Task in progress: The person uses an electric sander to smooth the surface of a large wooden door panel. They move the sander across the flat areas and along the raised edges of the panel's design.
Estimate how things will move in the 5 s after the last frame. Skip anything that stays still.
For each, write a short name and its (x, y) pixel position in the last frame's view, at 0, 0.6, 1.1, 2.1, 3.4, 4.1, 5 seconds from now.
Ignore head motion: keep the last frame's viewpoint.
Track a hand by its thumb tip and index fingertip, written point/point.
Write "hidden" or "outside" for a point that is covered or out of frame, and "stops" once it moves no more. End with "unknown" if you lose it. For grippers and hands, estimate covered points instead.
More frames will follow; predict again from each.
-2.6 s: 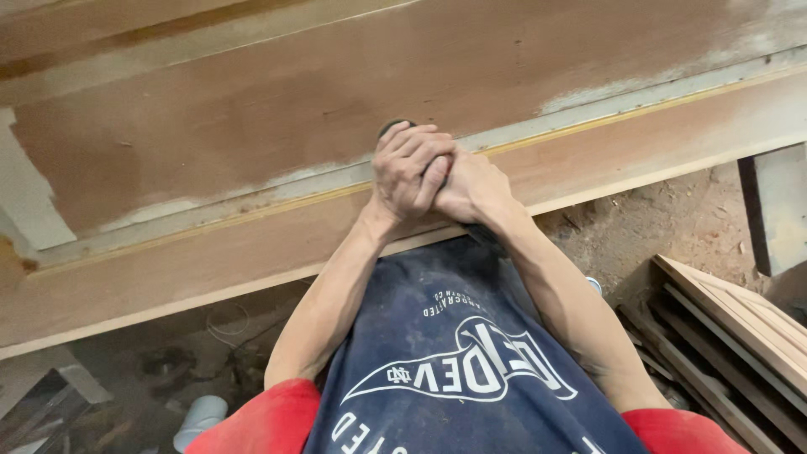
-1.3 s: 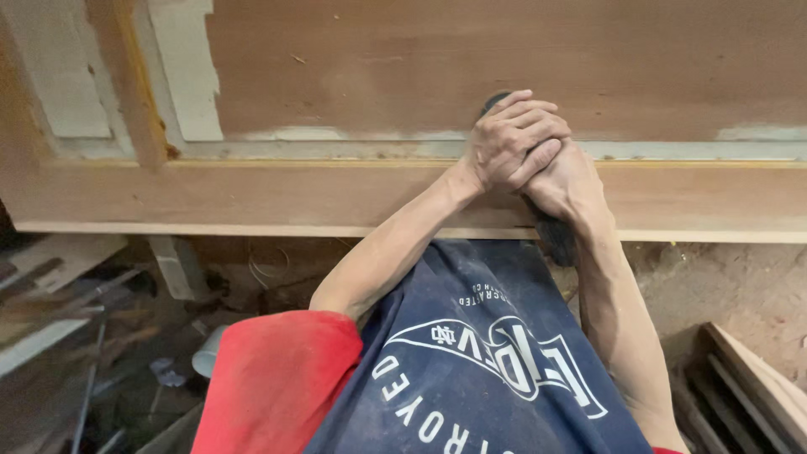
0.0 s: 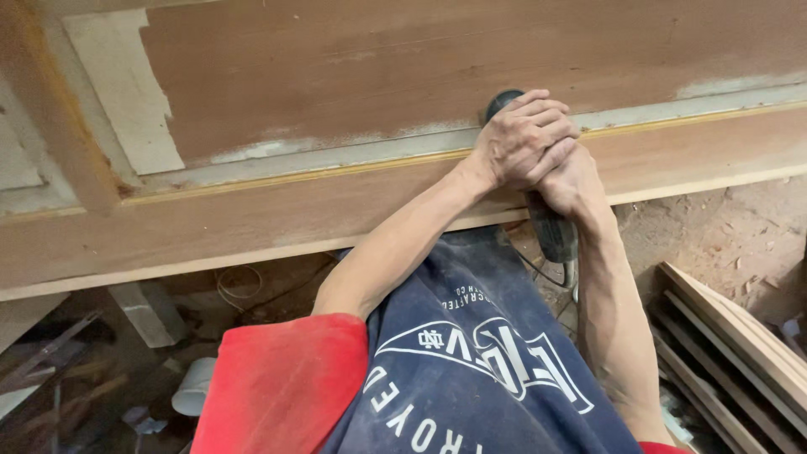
gray and red electric sander: (537, 174) (367, 181) (212, 174) (274, 195) (147, 179) (147, 184) (123, 161)
left hand: (567, 145)/(571, 134) (361, 155)/(368, 139) (182, 160)/(196, 139) (250, 159)/(255, 143) (32, 123)/(13, 96) (20, 125)/(3, 100) (23, 124)/(6, 99)
right hand: (532, 165)/(533, 158) (354, 178)/(376, 156) (220, 187)/(239, 155) (261, 200)/(265, 160) (131, 209)/(148, 170) (131, 213)/(149, 171) (104, 176)/(128, 126)

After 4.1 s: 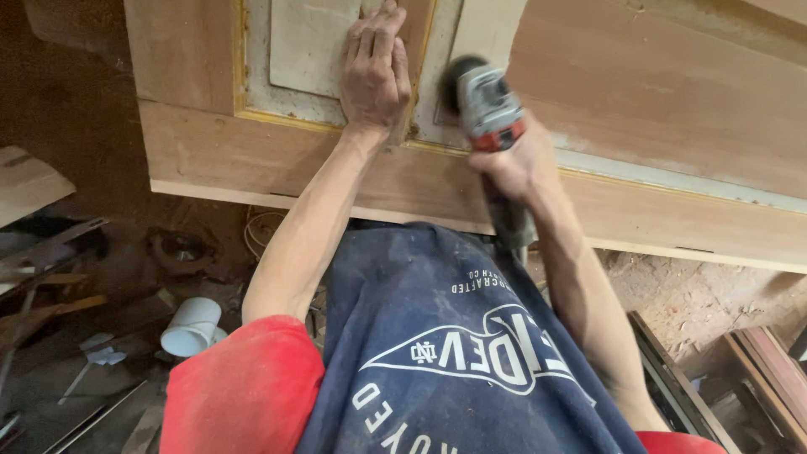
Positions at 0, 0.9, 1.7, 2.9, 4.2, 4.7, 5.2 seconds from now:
gray and red electric sander: (497, 141) (496, 114) (510, 73) (561, 55) (536, 106) (529, 98) (523, 79)
left hand: (396, 41)/(399, 12) (399, 41)/(402, 12) (413, 26)/outside (438, 31)/outside (433, 28)/outside (428, 25)/outside (418, 18)/outside
right hand: (471, 162)/(491, 128) (482, 123)/(508, 83) (495, 75)/(513, 39) (534, 55)/(544, 33) (523, 112)/(541, 81) (513, 106)/(531, 75) (497, 92)/(518, 57)

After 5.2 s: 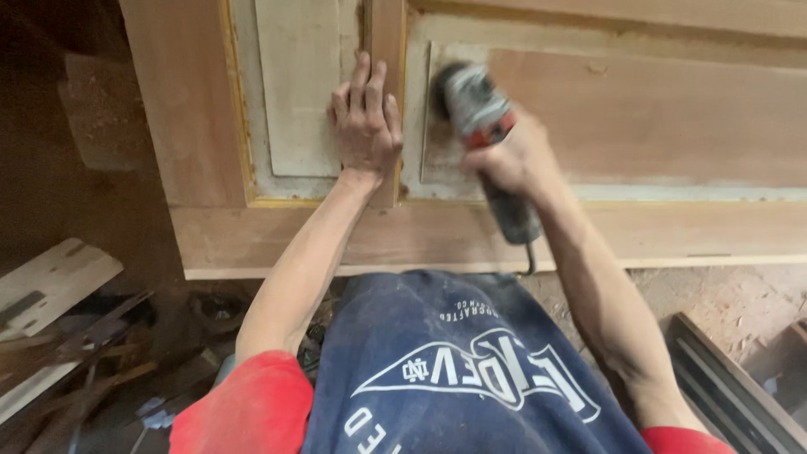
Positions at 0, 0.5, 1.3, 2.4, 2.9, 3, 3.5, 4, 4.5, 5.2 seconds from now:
gray and red electric sander: (489, 139) (538, 115) (518, 108) (527, 153) (659, 181) (654, 186) (527, 195) (602, 211) (561, 194) outside
left hand: (389, 99)/(380, 63) (420, 115)/(389, 59) (422, 112)/(396, 57) (422, 112)/(396, 60) (440, 135)/(411, 77) (438, 127)/(413, 75) (423, 121)/(401, 80) (423, 118)/(404, 79) (475, 133)/(466, 95) (636, 165)/(633, 125)
right hand: (466, 155)/(482, 119) (511, 125)/(522, 106) (496, 118)/(518, 95) (518, 168)/(551, 144) (631, 176)/(644, 165) (625, 183)/(637, 172) (511, 212)/(539, 188) (585, 215)/(596, 202) (547, 213)/(572, 180) outside

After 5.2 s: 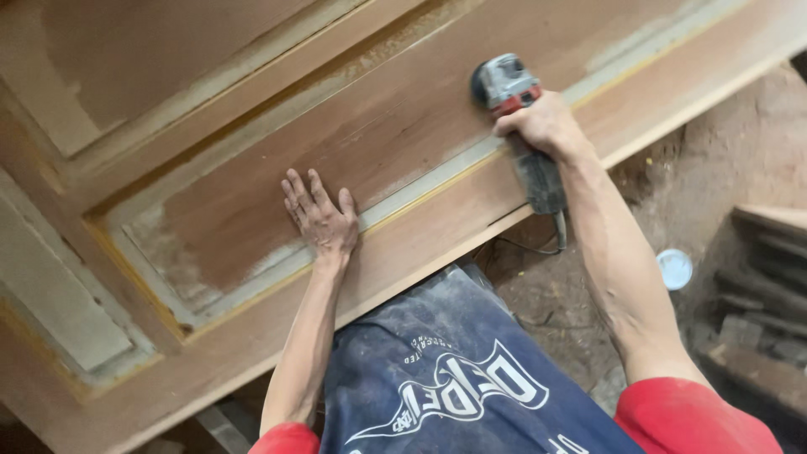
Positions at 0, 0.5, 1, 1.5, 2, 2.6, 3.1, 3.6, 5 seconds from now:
gray and red electric sander: (520, 119) (406, 172) (340, 187) (456, 119) (299, 187) (365, 131) (471, 68) (297, 163) (221, 205)
left hand: (346, 193)/(310, 171) (365, 196)/(349, 180) (348, 174)/(342, 147) (488, 90)/(477, 73) (290, 166)/(288, 144) (303, 170)/(261, 153) (306, 168)/(262, 150) (252, 195)/(215, 193) (178, 206)/(158, 183)
right hand: (497, 132)/(510, 120) (392, 193)/(403, 158) (340, 198)/(341, 172) (443, 119)/(441, 87) (301, 192)/(299, 171) (348, 149)/(372, 111) (442, 80)/(457, 66) (282, 182)/(305, 140) (201, 217)/(219, 188)

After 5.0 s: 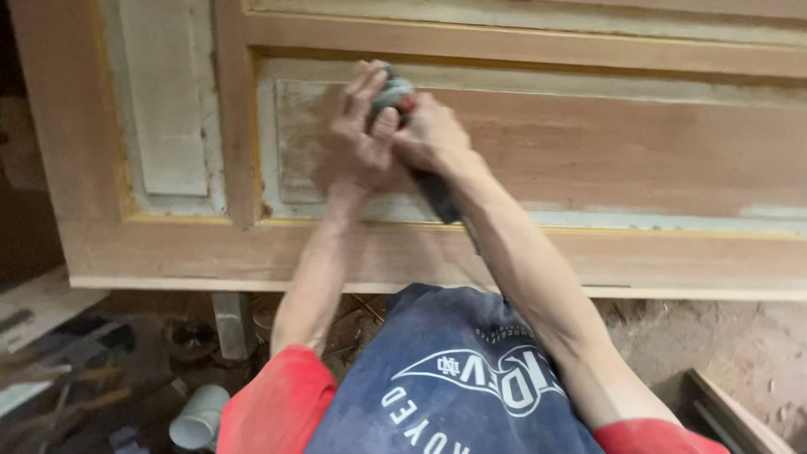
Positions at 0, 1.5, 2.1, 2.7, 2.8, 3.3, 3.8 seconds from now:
gray and red electric sander: (411, 132) outside (560, 208) (648, 246) (673, 251) (687, 249) (527, 235)
left hand: (389, 112)/(380, 78) outside (578, 179)/(577, 154) (673, 217)/(681, 203) (712, 222)/(719, 211) (738, 234)/(733, 209) (536, 215)/(534, 195)
right hand: (383, 131)/(404, 112) outside (548, 204)/(558, 179) (631, 231)/(631, 220) (664, 233)/(659, 224) (671, 234)/(669, 216) (517, 238)/(531, 215)

